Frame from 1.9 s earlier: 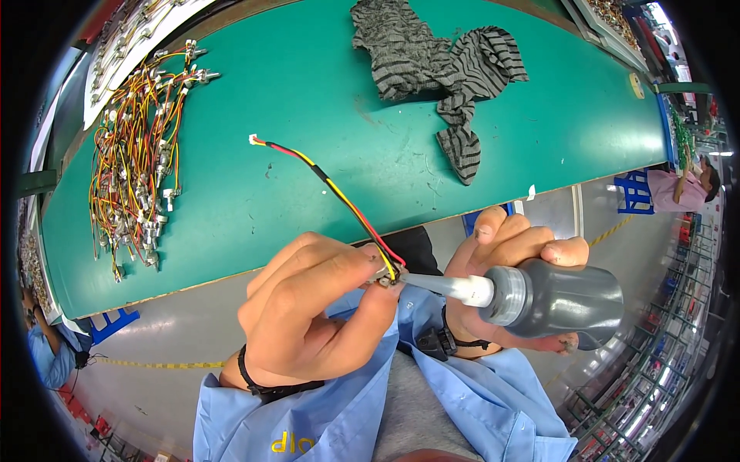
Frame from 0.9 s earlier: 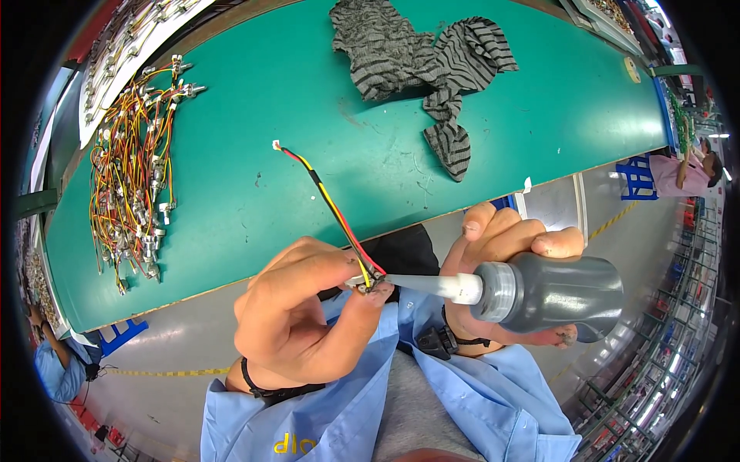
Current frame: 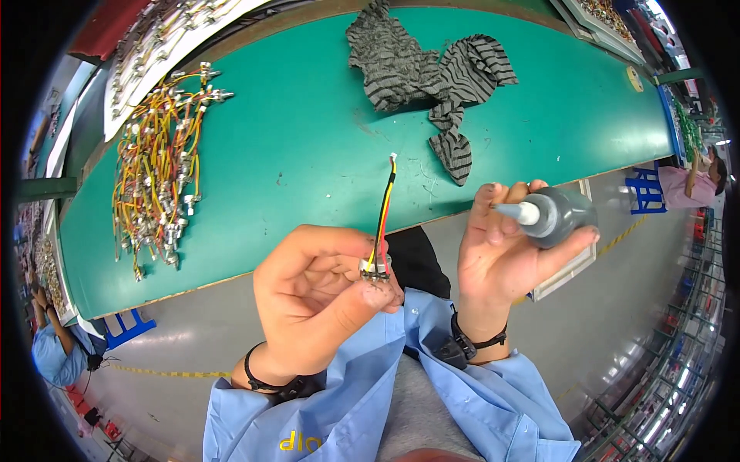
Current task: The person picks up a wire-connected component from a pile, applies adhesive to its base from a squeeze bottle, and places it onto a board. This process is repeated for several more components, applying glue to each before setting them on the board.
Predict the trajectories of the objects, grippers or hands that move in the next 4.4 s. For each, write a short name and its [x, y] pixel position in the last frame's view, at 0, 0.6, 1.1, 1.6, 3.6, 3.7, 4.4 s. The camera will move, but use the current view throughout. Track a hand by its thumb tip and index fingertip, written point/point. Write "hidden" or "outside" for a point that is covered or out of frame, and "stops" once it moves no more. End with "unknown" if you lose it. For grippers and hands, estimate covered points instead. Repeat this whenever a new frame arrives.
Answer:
dark grey squeeze bottle with nozzle: [555, 216] [594, 241] outside outside [528, 52] [525, 50] hidden
metal component with red-yellow-black wires: [383, 219] [426, 372] [402, 43] outside hidden hidden hidden
left hand: [379, 294]/[368, 248] [377, 429]/[387, 396] [327, 74]/[348, 48] outside [216, 99]/[216, 115] [214, 101]/[213, 115] unknown
right hand: [597, 239]/[535, 186] [636, 252]/[573, 234] [582, 6]/outside outside [556, 36]/[501, 38] [554, 36]/[500, 38] unknown

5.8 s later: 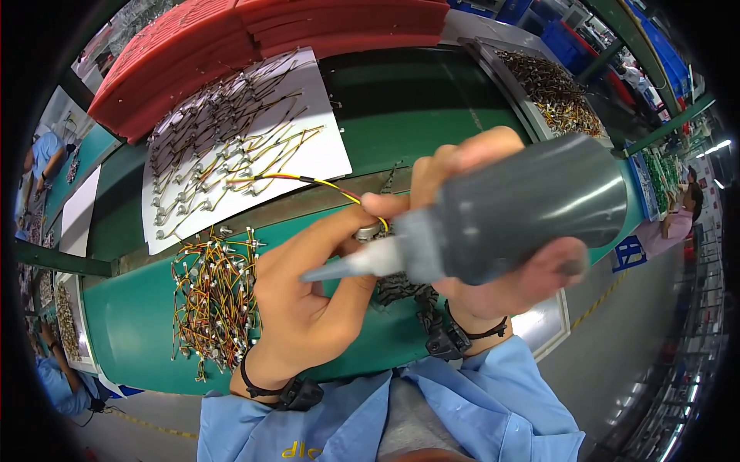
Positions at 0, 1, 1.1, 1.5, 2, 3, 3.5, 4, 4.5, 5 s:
dark grey squeeze bottle with nozzle: [509, 217] [561, 287] [561, 287] [561, 289] [564, 288] [570, 295] [570, 293] [571, 294] [571, 295] [604, 286]
metal component with red-yellow-black wires: [330, 186] [250, 268] [251, 267] [253, 271] [272, 230] [341, 200] [344, 203] [348, 205] [366, 212] [388, 219]
left hand: [369, 259]/[368, 217] [345, 285]/[342, 245] [345, 285]/[344, 247] [346, 288]/[347, 252] [355, 296]/[346, 255] [373, 310]/[388, 251] unknown
right hand: [588, 262]/[462, 136] [601, 369]/[581, 225] [601, 368]/[581, 226] [602, 365]/[581, 227] [604, 358]/[582, 226] [610, 367]/[579, 245] stops

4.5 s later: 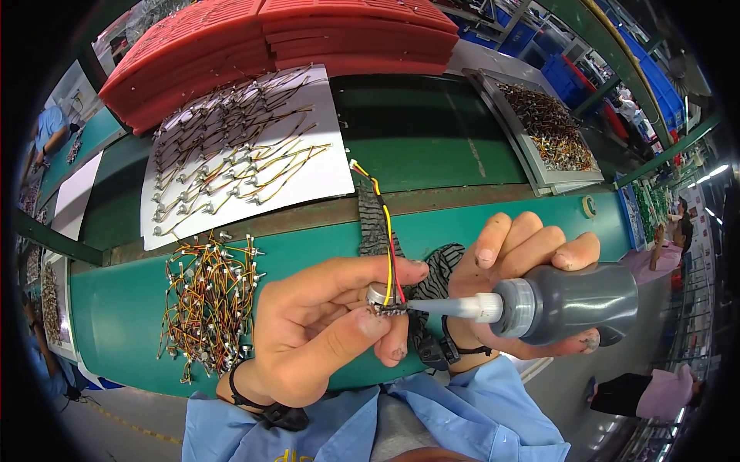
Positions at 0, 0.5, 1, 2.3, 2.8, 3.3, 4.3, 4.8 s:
dark grey squeeze bottle with nozzle: [558, 305] [587, 299] [608, 295] [613, 214] [611, 210] [608, 205] [562, 195] [540, 262]
metal component with red-yellow-black wires: [387, 228] [405, 235] [406, 240] [269, 113] hidden hidden hidden hidden
metal component with red-yellow-black wires: hidden hidden hidden hidden hidden [265, 290] [309, 254] [399, 175]
left hand: [386, 315]/[409, 258] [374, 312]/[425, 259] [372, 291]/[423, 247] [252, 115]/[256, 108] [244, 273]/[247, 264] [272, 302]/[271, 293] [324, 308]/[321, 294] [378, 269]/[379, 231]

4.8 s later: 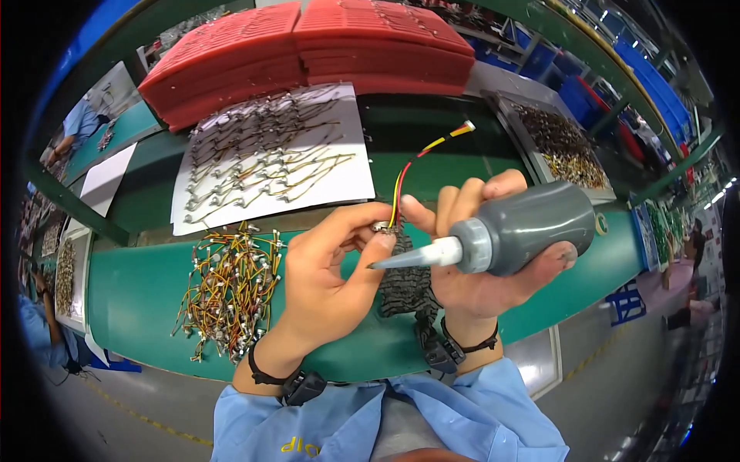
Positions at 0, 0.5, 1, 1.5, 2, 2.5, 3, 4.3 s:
dark grey squeeze bottle with nozzle: [518, 231] [523, 219] [529, 246] [524, 278] [523, 276] [526, 275] [525, 274] [531, 278]
metal component with red-yellow-black wires: [407, 167] [378, 191] [328, 193] [337, 204] [335, 204] [336, 201] [336, 201] [373, 218]
left hand: [388, 243]/[390, 210] [377, 254]/[385, 227] [354, 263]/[347, 233] [352, 277]/[353, 247] [361, 275]/[355, 245] [357, 275]/[358, 247] [360, 271]/[356, 242] [365, 290]/[366, 251]
right hand: [589, 252]/[495, 178] [582, 231]/[491, 171] [588, 289]/[518, 199] [568, 348]/[525, 231] [563, 345]/[523, 229] [564, 343]/[529, 228] [564, 343]/[526, 228] [562, 349]/[532, 233]

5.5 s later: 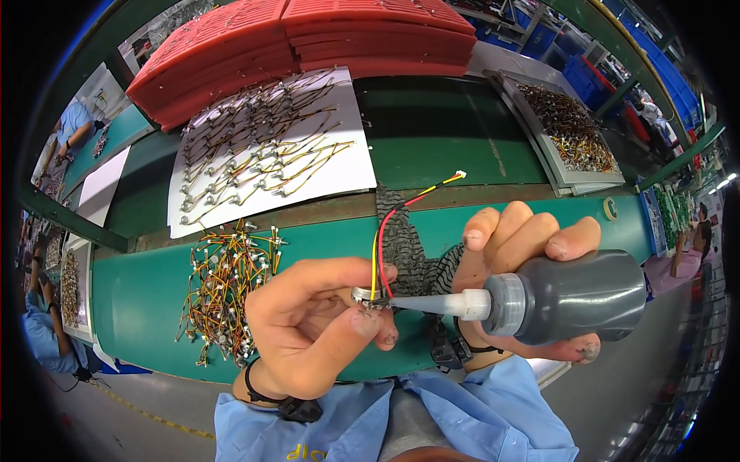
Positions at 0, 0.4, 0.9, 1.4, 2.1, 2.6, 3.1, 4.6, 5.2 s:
dark grey squeeze bottle with nozzle: [560, 300] [560, 299] [563, 297] [520, 267] [475, 261] [466, 260] [464, 262] [462, 249] [475, 249]
metal component with red-yellow-black wires: [384, 222] [380, 222] [377, 225] [348, 175] [391, 233] [386, 231] [387, 233] [407, 243] [405, 246]
left hand: [366, 312]/[377, 264] [361, 314]/[375, 267] [353, 318]/[367, 271] [346, 217]/[347, 190] [393, 267]/[395, 255] [385, 263]/[385, 254] [384, 265]/[386, 257] [402, 284]/[404, 270] [403, 286]/[403, 272]
right hand: [570, 370]/[568, 243] [566, 368]/[567, 241] [570, 370]/[568, 242] [536, 292]/[519, 233] [449, 264]/[459, 260] [436, 269]/[447, 264] [434, 271]/[444, 266] [439, 256]/[449, 254] [450, 248]/[459, 250]

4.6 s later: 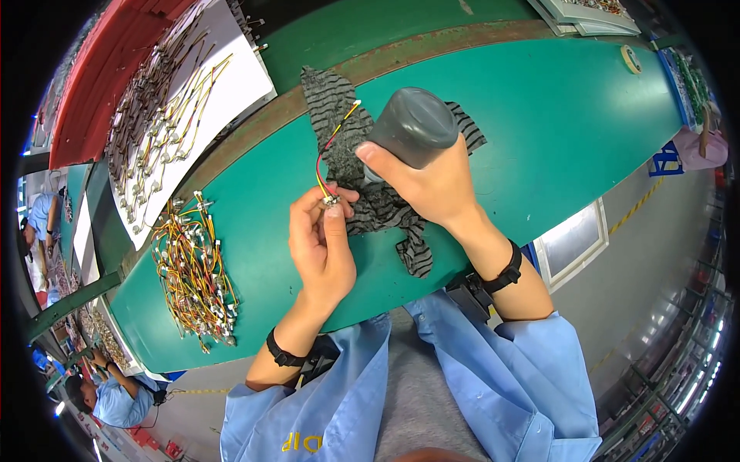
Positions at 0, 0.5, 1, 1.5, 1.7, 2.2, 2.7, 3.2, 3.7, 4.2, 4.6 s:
dark grey squeeze bottle with nozzle: [409, 131] [432, 125] [430, 139] [427, 200] [441, 185] [583, 138] hidden hidden hidden hidden hidden
metal component with red-yellow-black wires: [325, 148] [326, 151] [330, 125] [337, 119] [336, 119] [152, 125] [83, 193] [81, 186] [74, 202] [77, 200] [84, 195]
left hand: [337, 207]/[333, 187] [340, 208]/[334, 188] [346, 182]/[341, 163] [345, 171]/[342, 156] [345, 170]/[342, 155] [201, 226]/[184, 181] [141, 305]/[104, 264] [146, 291]/[82, 279] [133, 307]/[82, 290] [136, 305]/[89, 291] [143, 295]/[89, 278]
right hand: [372, 152]/[391, 143] [386, 136]/[406, 133] [379, 157]/[403, 127] [413, 203]/[412, 163] [425, 191]/[428, 150] [711, 247]/[479, 21] unknown

